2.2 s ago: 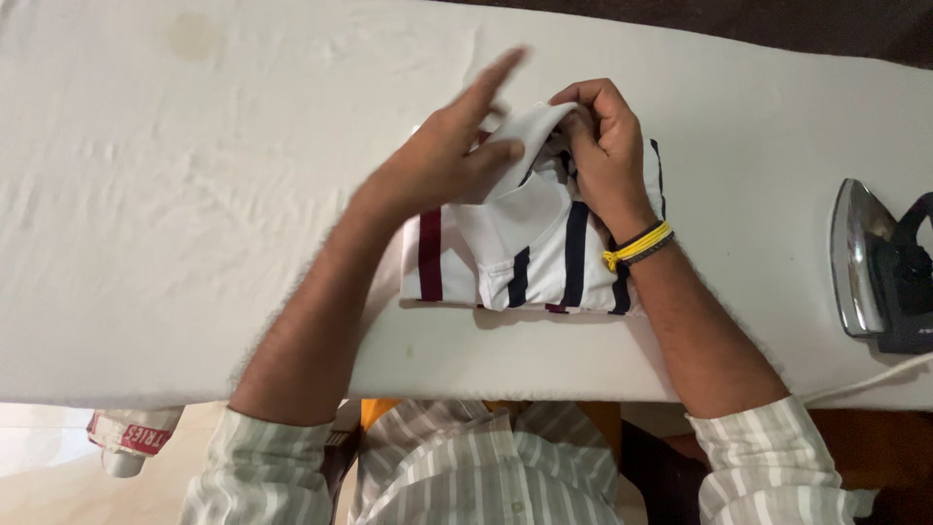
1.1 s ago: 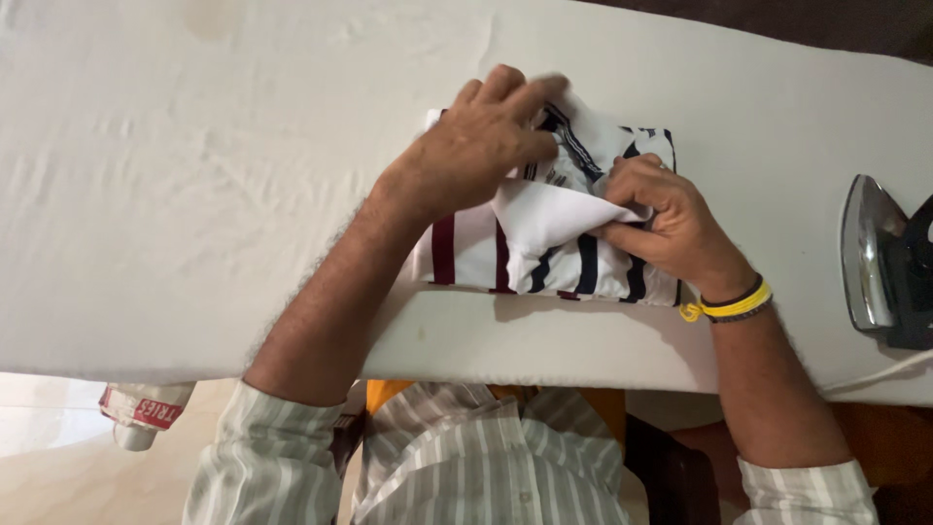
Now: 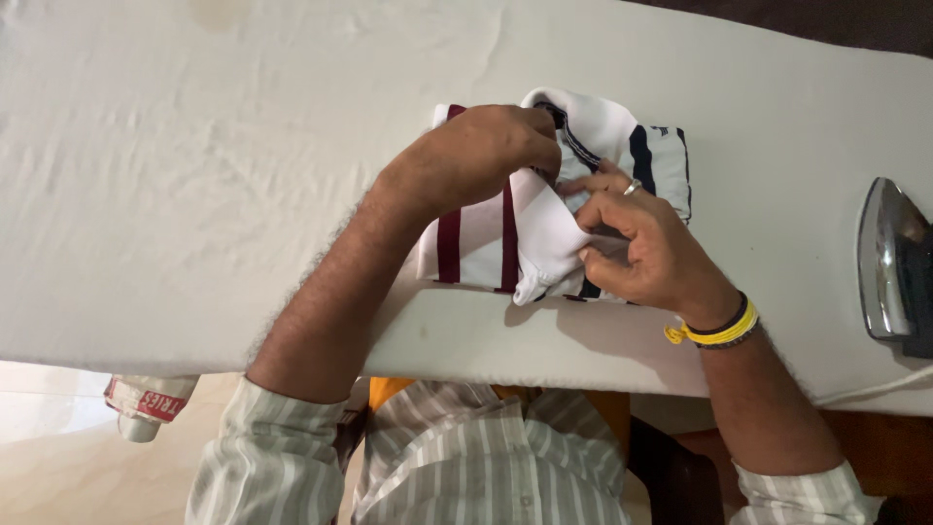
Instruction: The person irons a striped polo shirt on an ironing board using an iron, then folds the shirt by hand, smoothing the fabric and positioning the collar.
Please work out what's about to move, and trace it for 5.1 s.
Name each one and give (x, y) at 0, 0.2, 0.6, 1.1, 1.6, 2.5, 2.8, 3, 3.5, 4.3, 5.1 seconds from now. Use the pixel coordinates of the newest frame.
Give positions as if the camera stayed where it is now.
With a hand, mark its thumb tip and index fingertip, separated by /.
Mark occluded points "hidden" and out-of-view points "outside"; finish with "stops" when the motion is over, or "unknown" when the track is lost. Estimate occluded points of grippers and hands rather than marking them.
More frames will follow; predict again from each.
left hand: (525, 154)/(551, 164) (541, 160)/(538, 168) (539, 156)/(534, 164) (567, 155)/(556, 160) (551, 200)/(573, 195) (559, 197)/(555, 194) (583, 188)/(575, 185) (581, 176)/(566, 180) (585, 166)/(574, 165) (559, 183)/(556, 173) (528, 240)/(516, 210)
right hand: (589, 251)/(586, 244) (584, 229)/(569, 211) (562, 260)/(563, 260) (578, 268)/(578, 252) (582, 272)/(606, 253) (579, 268)/(607, 252) (590, 265)/(600, 247) (602, 265)/(599, 263) (620, 285)/(660, 261) (676, 163)/(674, 150) (653, 172)/(648, 155)

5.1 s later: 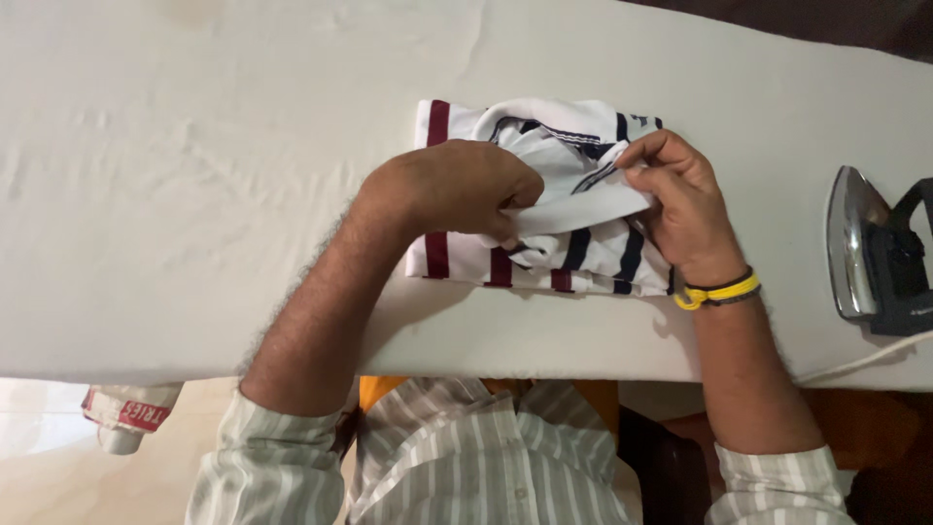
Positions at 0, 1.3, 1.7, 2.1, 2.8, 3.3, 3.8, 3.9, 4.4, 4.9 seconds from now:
left hand: (511, 244)/(499, 214) (529, 248)/(526, 208) (504, 249)/(525, 223) (556, 173)/(555, 161) (569, 132)/(556, 130) (520, 229)/(519, 196) (491, 105)/(450, 111) (488, 117)/(442, 113) (472, 129)/(466, 128) (468, 116)/(452, 106)
right hand: (632, 174)/(627, 158) (605, 187)/(604, 161) (638, 164)/(658, 148) (541, 285)/(580, 253) (553, 196)/(612, 157) (551, 262)/(560, 233) (670, 170)/(693, 135) (648, 137)/(669, 91) (542, 211)/(569, 132) (540, 208)/(567, 131)

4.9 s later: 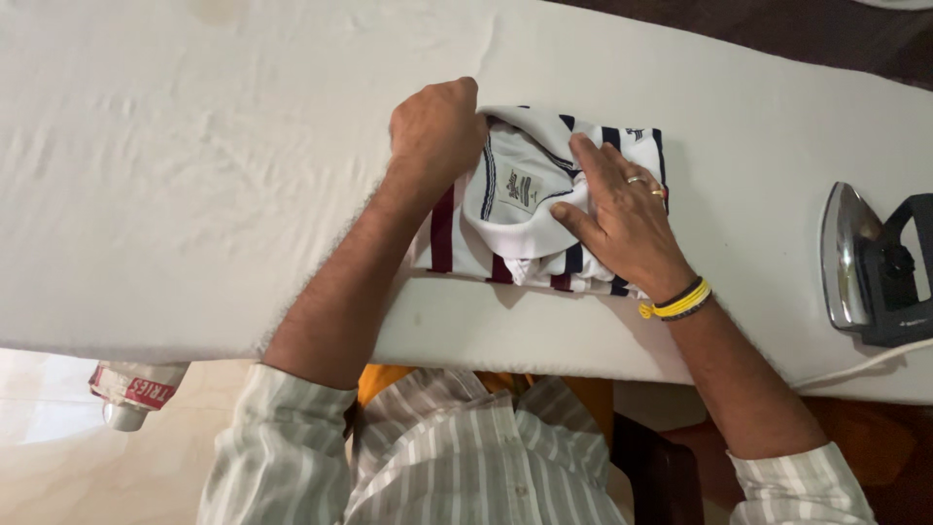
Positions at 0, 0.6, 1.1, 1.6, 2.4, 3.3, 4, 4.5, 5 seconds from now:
left hand: (481, 118)/(466, 108) (577, 250)/(576, 189) (492, 266)/(509, 256) (499, 265)/(510, 248) (487, 262)/(512, 249) (597, 163)/(582, 157) (572, 162)/(568, 144) (571, 161)/(563, 144) (581, 161)/(567, 147)
right hand: (550, 210)/(579, 136) (655, 127)/(649, 118) (633, 141)/(647, 139) (630, 283)/(651, 241) (643, 286)/(641, 271) (605, 237)/(624, 167) (620, 257)/(634, 200) (743, 269)/(766, 247) (904, 255)/outside

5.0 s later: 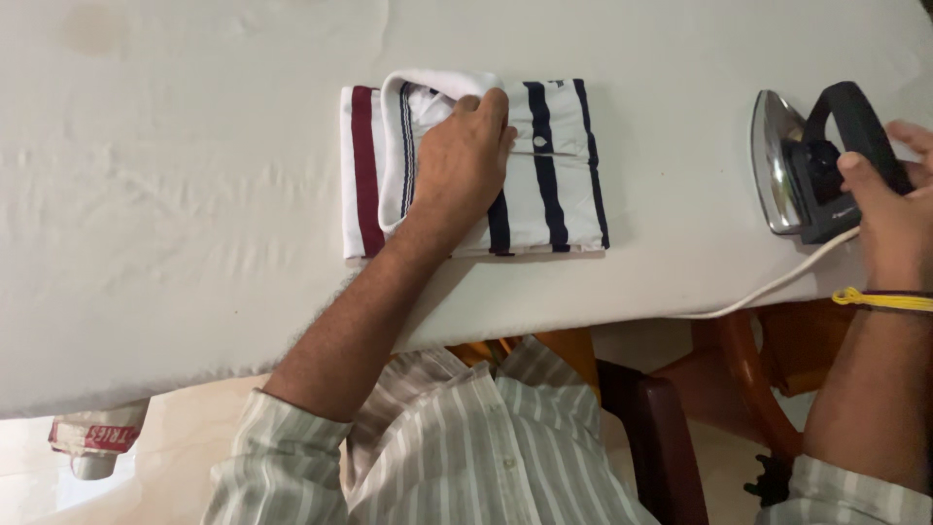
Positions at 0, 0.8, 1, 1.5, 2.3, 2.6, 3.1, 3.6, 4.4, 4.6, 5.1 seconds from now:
striped white polo shirt: (474, 169) (475, 179) (480, 180) (489, 179) (487, 180) (492, 179) (485, 179) (488, 179) (494, 187) stops
black and chrome clothes iron: (824, 165) (619, 204) (618, 204) (569, 214) (633, 210) (548, 228) (615, 221) (640, 227) (656, 131) (642, 116) (574, 94)
left hand: (513, 132)/(497, 121) (509, 126)/(508, 103) (485, 168)/(480, 121) (476, 170)/(463, 151) (477, 175)/(465, 168) (477, 176)/(467, 168) (478, 176)/(464, 170) (475, 180)/(463, 174) (454, 123)/(466, 100) (447, 122)/(458, 105) (439, 119)/(446, 106)
right hand: (843, 165)/(897, 134) (659, 204)/(647, 156) (660, 202)/(643, 154) (619, 211)/(592, 164) (686, 208)/(666, 162) (605, 227)/(569, 184) (674, 227)/(648, 178) (691, 237)/(665, 184) (700, 116)/(681, 67) (690, 103)/(668, 57) (583, 78)/(558, 35)

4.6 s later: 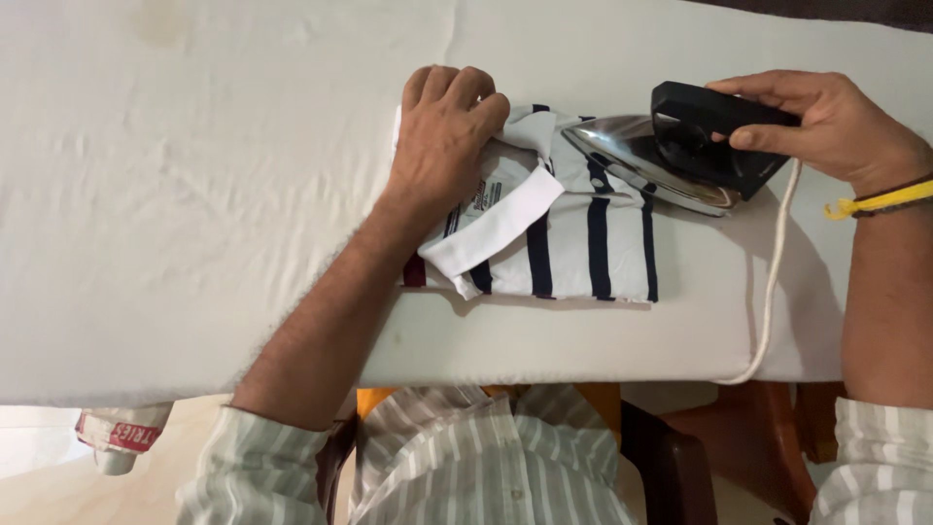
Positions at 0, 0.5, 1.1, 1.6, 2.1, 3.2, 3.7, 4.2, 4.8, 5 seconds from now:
striped white polo shirt: (526, 203) (522, 207) (523, 200) (522, 187) (520, 188) (518, 197) (517, 193) (513, 195) (518, 194) (509, 191)
black and chrome clothes iron: (682, 150) (617, 122) (633, 119) (609, 103) (596, 98) (735, 183) (680, 235) (642, 230) (558, 265) (602, 268)
left hand: (483, 136)/(496, 121) (476, 133)/(485, 121) (478, 179)/(500, 138) (463, 195)/(493, 140) (463, 185)/(490, 140) (497, 149)/(485, 145) (507, 201)/(517, 161) (507, 194)/(504, 169) stops
right hand: (732, 142)/(713, 93) (626, 107)/(605, 62) (667, 113)/(646, 68) (635, 103)/(616, 57) (624, 96)/(599, 53) (754, 171)/(767, 136) (711, 250)/(710, 178) (686, 242)/(651, 188) (611, 284)/(554, 240) (660, 281)/(613, 231)

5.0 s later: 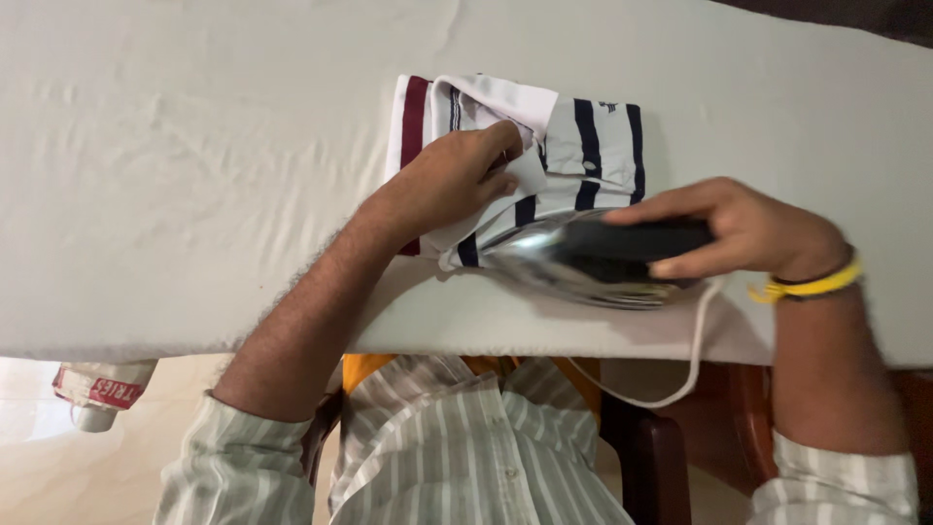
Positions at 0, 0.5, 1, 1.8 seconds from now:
striped white polo shirt: (515, 176) (519, 175) (523, 187) (524, 201)
black and chrome clothes iron: (605, 258) (829, 251) (835, 257) (835, 257)
left hand: (516, 184)/(512, 157) (521, 144)/(505, 114) (540, 164)/(552, 113) (521, 349)/(551, 297)
right hand: (662, 274)/(618, 222) (867, 244)/(893, 213) (623, 197)/(647, 147) (630, 187)/(617, 177)

